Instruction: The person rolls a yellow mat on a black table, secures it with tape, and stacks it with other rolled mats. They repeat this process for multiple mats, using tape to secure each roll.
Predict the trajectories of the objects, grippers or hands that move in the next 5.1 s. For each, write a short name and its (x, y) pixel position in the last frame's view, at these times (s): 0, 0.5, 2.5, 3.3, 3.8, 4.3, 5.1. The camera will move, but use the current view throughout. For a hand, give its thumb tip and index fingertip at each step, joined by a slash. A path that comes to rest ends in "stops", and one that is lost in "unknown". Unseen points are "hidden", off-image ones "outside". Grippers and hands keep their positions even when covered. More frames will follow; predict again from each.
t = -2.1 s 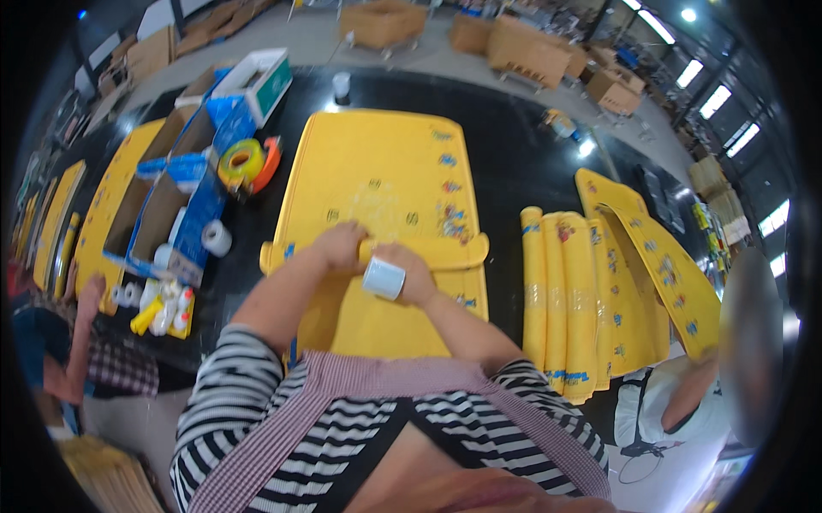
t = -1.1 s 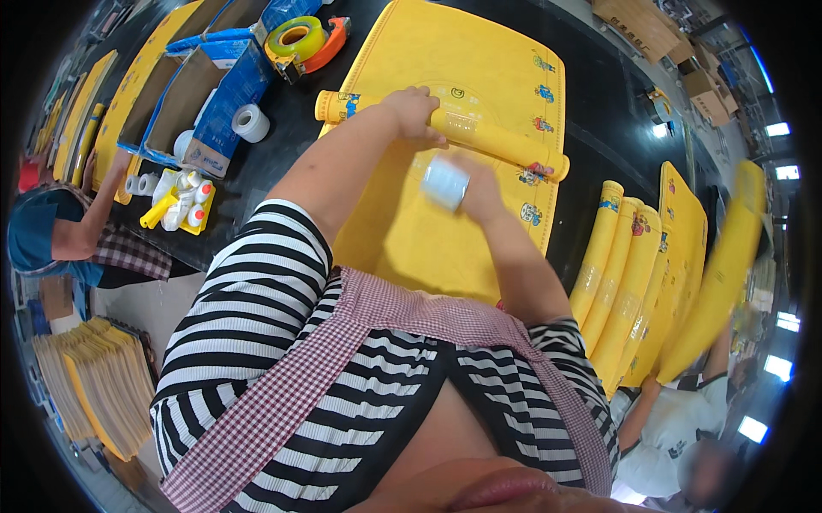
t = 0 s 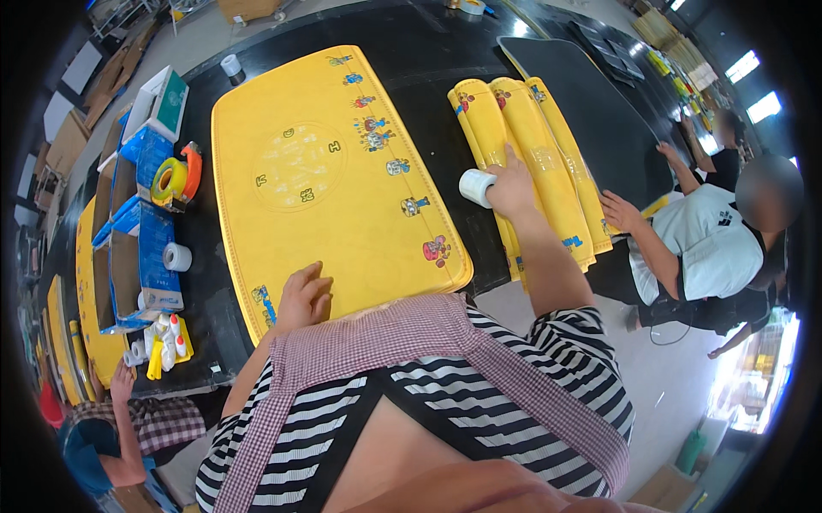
roll of clear tape: (479, 187) (498, 180) (469, 187) stops
yellow mat with black backing: (315, 177) (315, 177) (306, 194) (308, 195) (256, 158) (300, 136) (313, 177)
left hand: (327, 296)/(328, 274) (334, 329)/(332, 301) (311, 314)/(302, 312) (273, 320)/(284, 322) (61, 336)/(58, 293) unknown
right hand: (493, 184)/(488, 172) (507, 175)/(501, 166) (461, 243)/(464, 229) (448, 228)/(440, 234) (565, 64)/(534, 46) outside (440, 219)/(449, 195)

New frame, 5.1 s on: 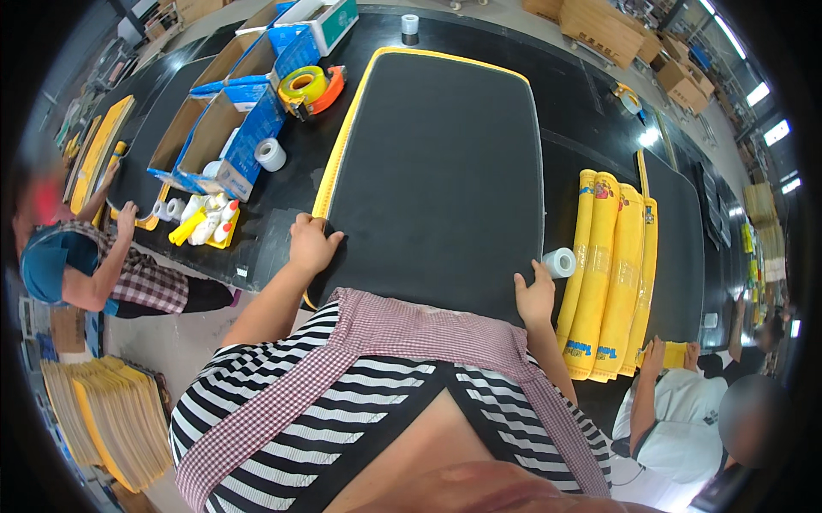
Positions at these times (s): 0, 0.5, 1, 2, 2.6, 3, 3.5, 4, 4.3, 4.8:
yellow mat with black backing: (437, 173) (436, 180) (434, 181) (427, 179) (443, 193) (447, 195) (449, 191) (452, 188) stops
left hand: (338, 236)/(323, 224) (338, 216)/(329, 207) (325, 256)/(301, 225) (387, 267)/(394, 240) (385, 289)/(393, 269) (379, 294)/(384, 281) (374, 275)/(374, 274) (375, 273)/(372, 267) (367, 285)/(376, 272) (358, 293)/(366, 264)
right hand: (518, 276)/(536, 261) (528, 273)/(542, 263) (511, 302)/(524, 275) (460, 280)/(464, 256) (445, 303)/(440, 285) (433, 311)/(430, 291) (429, 292)/(429, 289) (430, 300)/(441, 293) (442, 310)/(441, 292) (456, 309)/(446, 290)

